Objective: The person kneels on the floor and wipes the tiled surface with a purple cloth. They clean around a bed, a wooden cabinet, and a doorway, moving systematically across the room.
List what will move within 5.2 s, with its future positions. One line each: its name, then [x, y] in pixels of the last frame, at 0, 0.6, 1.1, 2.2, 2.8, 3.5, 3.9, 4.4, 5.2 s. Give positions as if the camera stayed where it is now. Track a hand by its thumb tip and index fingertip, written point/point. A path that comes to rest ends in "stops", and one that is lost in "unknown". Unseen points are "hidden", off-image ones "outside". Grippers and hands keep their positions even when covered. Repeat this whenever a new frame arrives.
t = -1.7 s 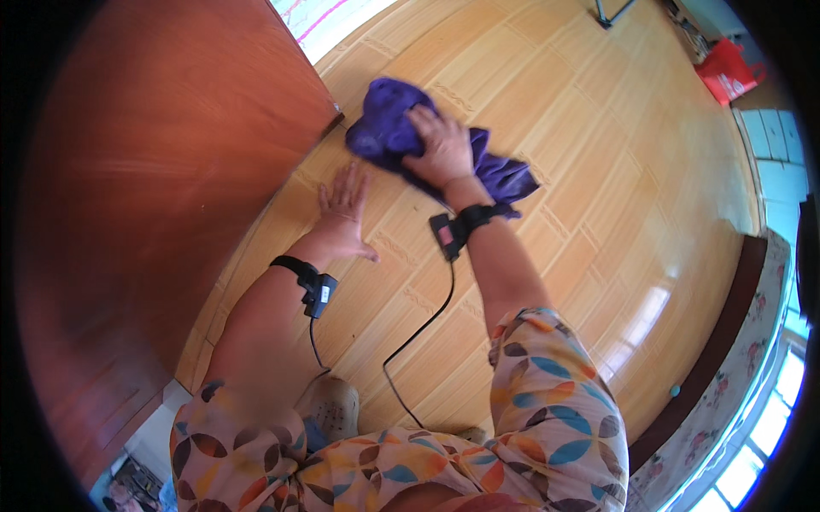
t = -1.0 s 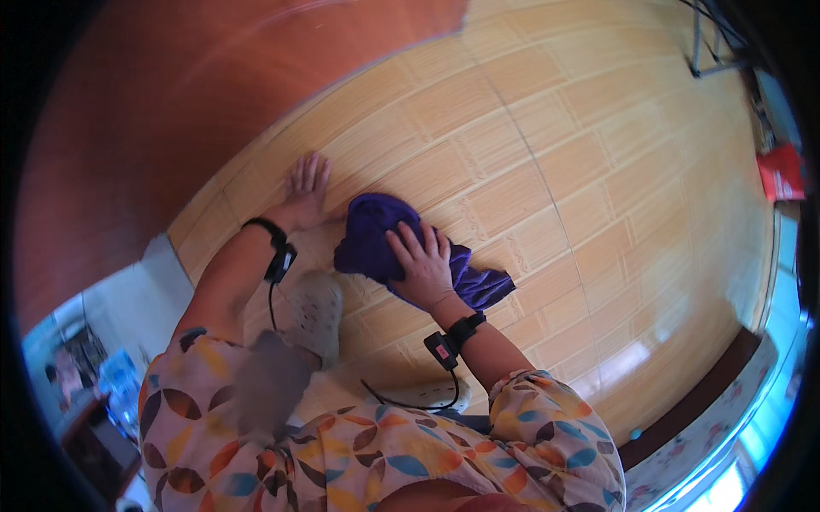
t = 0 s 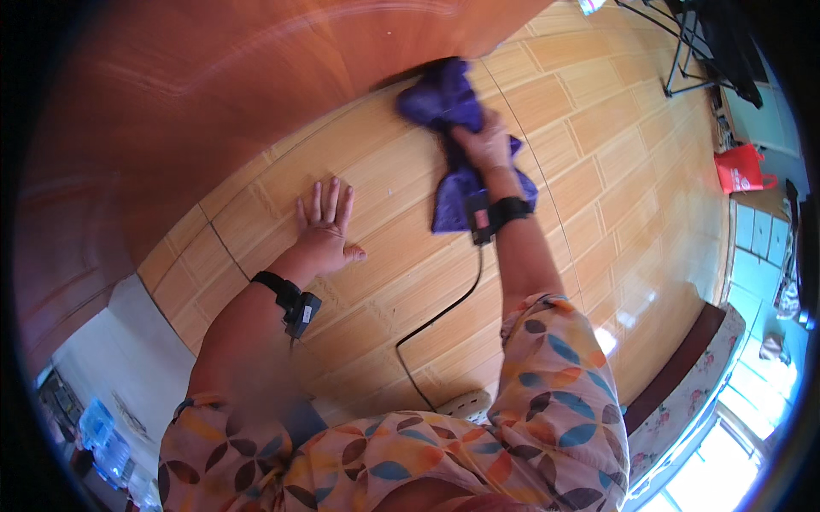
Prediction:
purple cloth: [459, 143] [329, 357] [408, 140] [279, 265] [512, 230] [449, 385] [356, 275] [509, 211] [467, 437]
left hand: [359, 257]/[345, 189] [242, 322]/[244, 298] [219, 298]/[201, 269] [219, 234]/[212, 203] [223, 217]/[215, 192] [240, 212]/[227, 189] [241, 214]/[229, 191] [237, 213]/[225, 188] [403, 210]/[408, 178]
right hand: [452, 129]/[465, 109] [342, 354]/[334, 317] [402, 138]/[433, 112] [270, 301]/[251, 259] [515, 231]/[551, 218] [449, 395]/[483, 395] [326, 304]/[320, 272] [478, 203]/[512, 181] [462, 426]/[478, 441]

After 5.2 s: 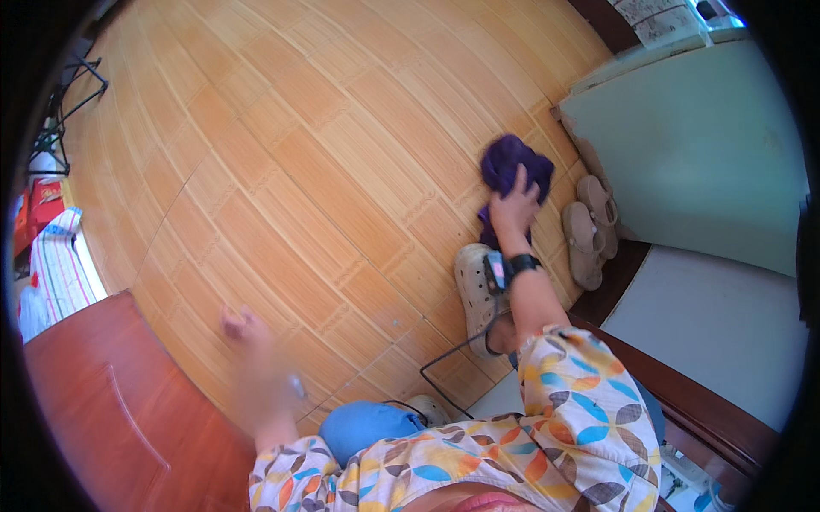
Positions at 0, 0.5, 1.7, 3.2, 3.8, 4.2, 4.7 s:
purple cloth: [514, 179] [387, 217] [499, 98] [448, 358] [548, 350] [518, 293] [513, 257]
left hand: [244, 311]/[224, 311] [262, 283]/[239, 280] [253, 291]/[232, 285] [248, 343]/[231, 338] [237, 345]/[221, 341] [232, 342]/[215, 338] [231, 338]/[210, 336]
right hand: [496, 188]/[521, 161] [394, 252]/[382, 213] [484, 93]/[515, 73] [473, 352]/[451, 329] [601, 354]/[577, 345] [574, 314]/[572, 295] [490, 264]/[542, 245]

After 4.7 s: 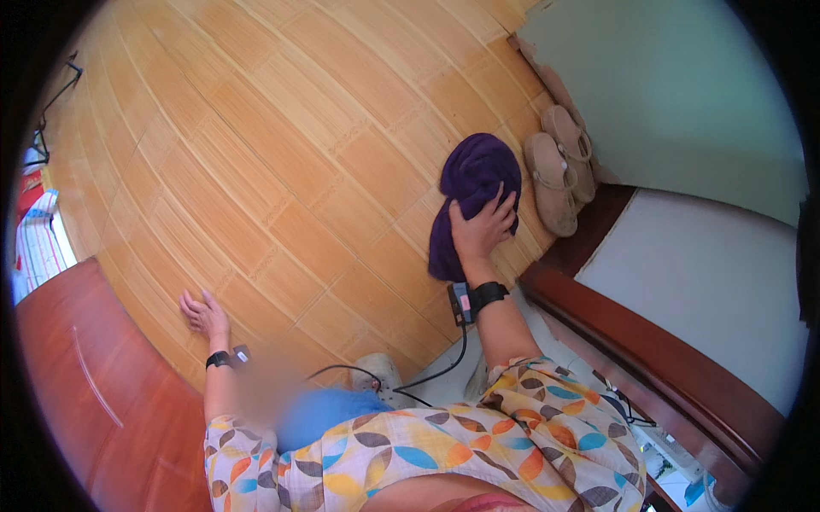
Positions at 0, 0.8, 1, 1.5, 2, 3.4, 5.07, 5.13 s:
purple cloth: [477, 195] [414, 323] [432, 347] [515, 184] [432, 351] [549, 132] [385, 499] [387, 505]
left hand: [204, 292]/[184, 291] [207, 284]/[185, 283] [205, 280]/[183, 279] [201, 281]/[179, 280] [198, 278]/[176, 278] [265, 269]/[204, 259] outside outside
right hand: [454, 202]/[504, 183] [442, 334]/[416, 324] [460, 360]/[441, 336] [523, 213]/[524, 185] [465, 367]/[445, 350] [526, 137]/[558, 128] [408, 499]/[386, 502] [407, 505]/[386, 508]

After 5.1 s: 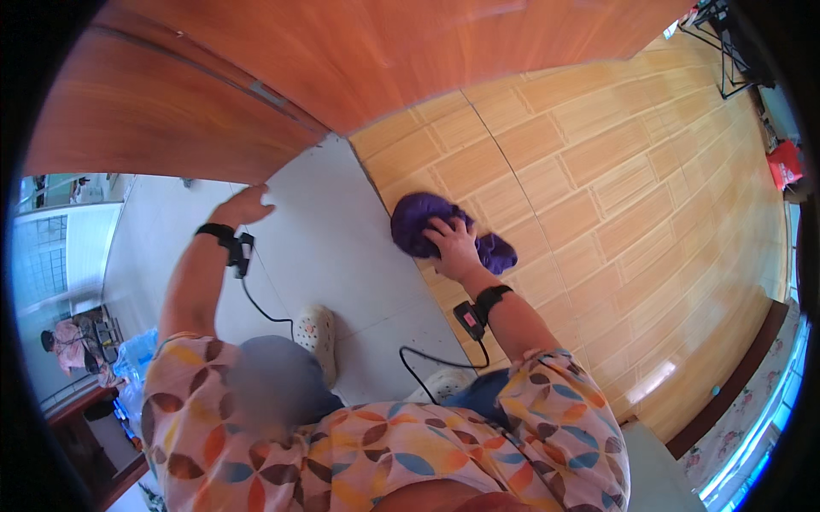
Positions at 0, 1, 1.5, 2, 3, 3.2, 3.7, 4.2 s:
purple cloth: [439, 230] [423, 159] [364, 318] [573, 393] [399, 334] [529, 374] [610, 326] [431, 238]
left hand: [277, 211]/[271, 191] [320, 249]/[309, 193] [322, 194]/[316, 172] [375, 196]/[380, 174] [384, 195]/[391, 173] [382, 195]/[389, 172] [375, 195]/[383, 172] [383, 193]/[390, 172]
right hand: [436, 260]/[427, 232] [419, 182]/[421, 143] [374, 325]/[371, 310] [581, 396]/[583, 390] [418, 355]/[426, 328] [543, 397]/[545, 387] [615, 318]/[615, 326] [425, 253]/[442, 233]

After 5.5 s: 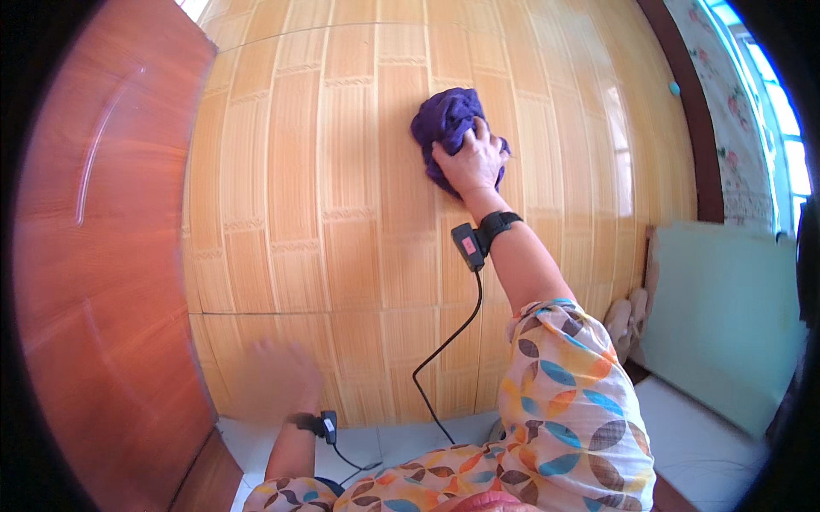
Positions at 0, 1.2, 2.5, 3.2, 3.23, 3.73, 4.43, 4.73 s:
purple cloth: [454, 134] [372, 374] [300, 77] [287, 296] [290, 310] [333, 437] [258, 390] [282, 396]
left hand: [292, 347]/[265, 338] [290, 327]/[264, 317] [305, 339]/[273, 328] [259, 345]/[240, 323] [254, 353]/[237, 329] [265, 417]/[242, 405] [263, 424]/[244, 410] [256, 422]/[238, 408]
right hand: [437, 148]/[462, 127] [381, 403]/[368, 376] [299, 96]/[310, 56] [304, 326]/[287, 290] [307, 338]/[290, 303] [346, 444]/[331, 424] [269, 410]/[254, 388] [283, 401]/[273, 391]

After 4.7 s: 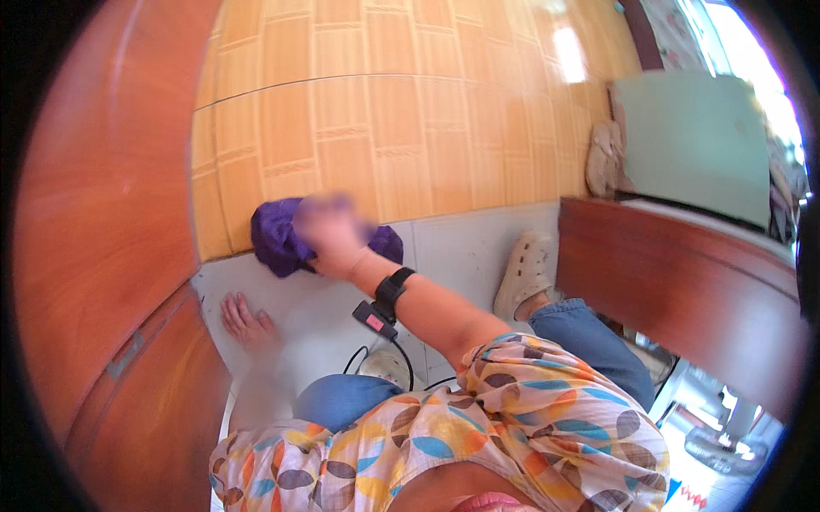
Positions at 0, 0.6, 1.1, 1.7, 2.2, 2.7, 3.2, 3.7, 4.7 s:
purple cloth: [307, 236] [485, 201] [487, 204] [404, 319] [458, 203] [337, 300] [312, 244] [291, 145] [307, 83]
left hand: [261, 312]/[239, 292] [244, 334]/[227, 314] [150, 475]/[134, 463] [261, 298]/[248, 277] [279, 295]/[266, 272] [280, 297]/[253, 277] [285, 292]/[260, 273] [298, 295]/[275, 270] [299, 298]/[280, 270]
right hand: [308, 244]/[298, 228] [505, 197]/[519, 182] [508, 198]/[524, 188] [416, 331]/[405, 310] [474, 197]/[471, 185] [342, 301]/[331, 285] [320, 179]/[311, 178] [247, 98]/[255, 71] [253, 105]/[249, 97]

